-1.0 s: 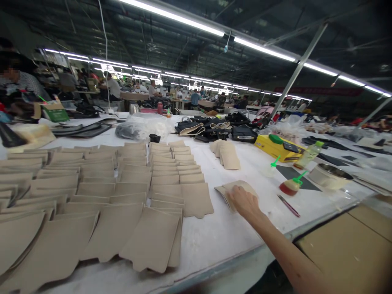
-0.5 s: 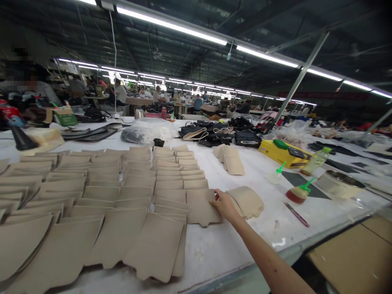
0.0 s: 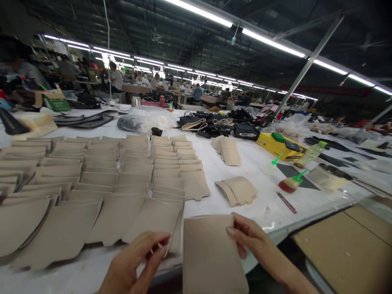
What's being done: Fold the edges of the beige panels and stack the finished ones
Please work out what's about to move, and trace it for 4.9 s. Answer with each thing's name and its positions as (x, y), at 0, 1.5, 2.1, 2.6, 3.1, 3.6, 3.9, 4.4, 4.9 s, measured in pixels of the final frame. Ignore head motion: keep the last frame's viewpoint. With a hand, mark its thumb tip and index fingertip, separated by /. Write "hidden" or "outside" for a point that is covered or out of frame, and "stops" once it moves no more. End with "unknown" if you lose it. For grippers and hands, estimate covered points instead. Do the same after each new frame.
beige panel: (212, 256) outside outside outside outside outside outside outside outside
left hand: (167, 244)/(171, 236) outside (179, 290)/outside outside/(187, 269) outside outside outside outside outside
right hand: (227, 227)/(228, 236) outside outside (207, 284)/outside outside outside outside outside outside

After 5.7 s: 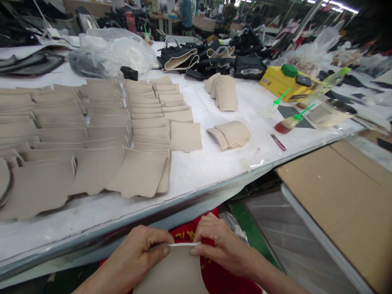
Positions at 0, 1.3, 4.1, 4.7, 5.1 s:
beige panel: (175, 273) (181, 267) (230, 128) stops
beige panel: (186, 136) (186, 136) (192, 197) (169, 252) (166, 261)
left hand: (169, 249)/(173, 261) (163, 245)/(159, 254) unknown
right hand: (190, 252)/(198, 253) (184, 244)/(183, 250) (206, 175)/(207, 181) (184, 225)/(181, 223) (174, 233)/(170, 232)

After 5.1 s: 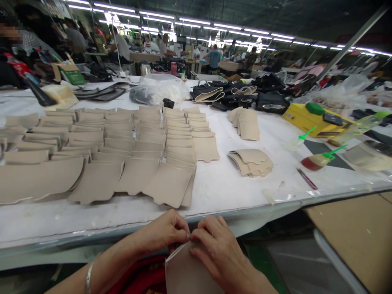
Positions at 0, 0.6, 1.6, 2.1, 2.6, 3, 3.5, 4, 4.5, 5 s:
beige panel: (189, 274) (190, 279) (191, 291) outside outside outside (203, 293) outside outside (198, 287)
left hand: (187, 238)/(186, 247) (184, 245)/(186, 253) (183, 258)/(187, 261) (174, 264)/(181, 273) (188, 263)/(190, 275) (196, 262)/(197, 274) (197, 263)/(201, 275) (198, 270)/(202, 280) (205, 271)/(198, 288) (185, 263)/(187, 273)
right hand: (196, 248)/(192, 245) (195, 247)/(196, 249) (209, 266)/(205, 272) (205, 263)/(205, 273) (206, 264)/(206, 273) (205, 263)/(204, 271) (205, 274)/(206, 272) (210, 280)/(215, 279) (212, 276)/(216, 280) (212, 265)/(213, 273)

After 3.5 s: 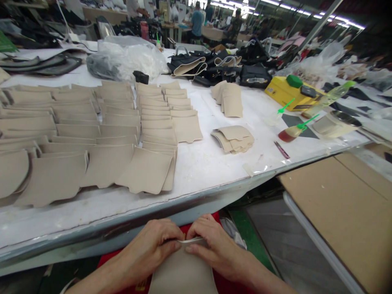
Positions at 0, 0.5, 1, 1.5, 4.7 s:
beige panel: (183, 272) (184, 272) (184, 275) (179, 267) (245, 138)
beige panel: (187, 129) (187, 129) (187, 129) (187, 129) (180, 193)
left hand: (180, 242)/(185, 251) (181, 247)/(186, 255) (189, 247)/(182, 263) (168, 244)/(172, 251) unknown
right hand: (189, 249)/(190, 248) (194, 252)/(199, 251) (196, 249)/(200, 252) (196, 240)/(197, 245) (203, 189)/(198, 190)

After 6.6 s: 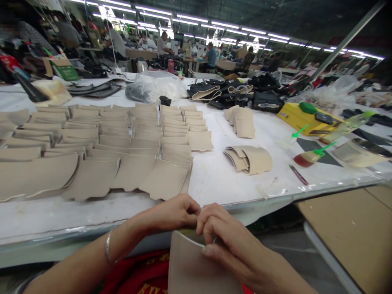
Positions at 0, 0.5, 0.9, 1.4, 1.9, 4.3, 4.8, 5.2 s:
beige panel: (192, 269) (188, 278) (187, 282) (187, 283) (196, 284) (255, 153) (259, 160) (259, 160)
left hand: (201, 227)/(194, 232) (184, 254)/(183, 263) (178, 257)/(174, 270) (190, 255)/(189, 271) (194, 256)/(196, 271) unknown
right hand: (204, 243)/(214, 250) (207, 257)/(208, 264) (201, 251)/(203, 261) (198, 252)/(201, 260) (201, 260)/(204, 266) (252, 153)/(255, 152) (233, 173)/(225, 181) (206, 209)/(199, 213)

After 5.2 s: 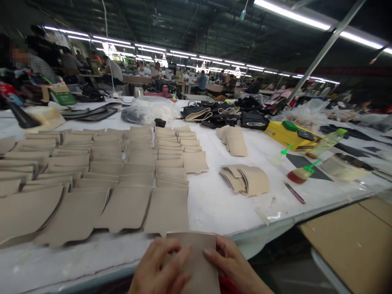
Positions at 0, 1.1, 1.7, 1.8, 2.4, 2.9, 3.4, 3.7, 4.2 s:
beige panel: (195, 265) outside outside outside outside outside outside outside outside
left hand: (180, 260)/(189, 245) (175, 281)/(180, 289) (178, 277)/(179, 283) (178, 285)/(179, 291) (192, 271)/(184, 277) outside outside outside outside
right hand: (205, 249)/(198, 252) (203, 283)/(196, 270) (189, 282)/(186, 284) (187, 289)/(191, 291) outside outside outside outside outside

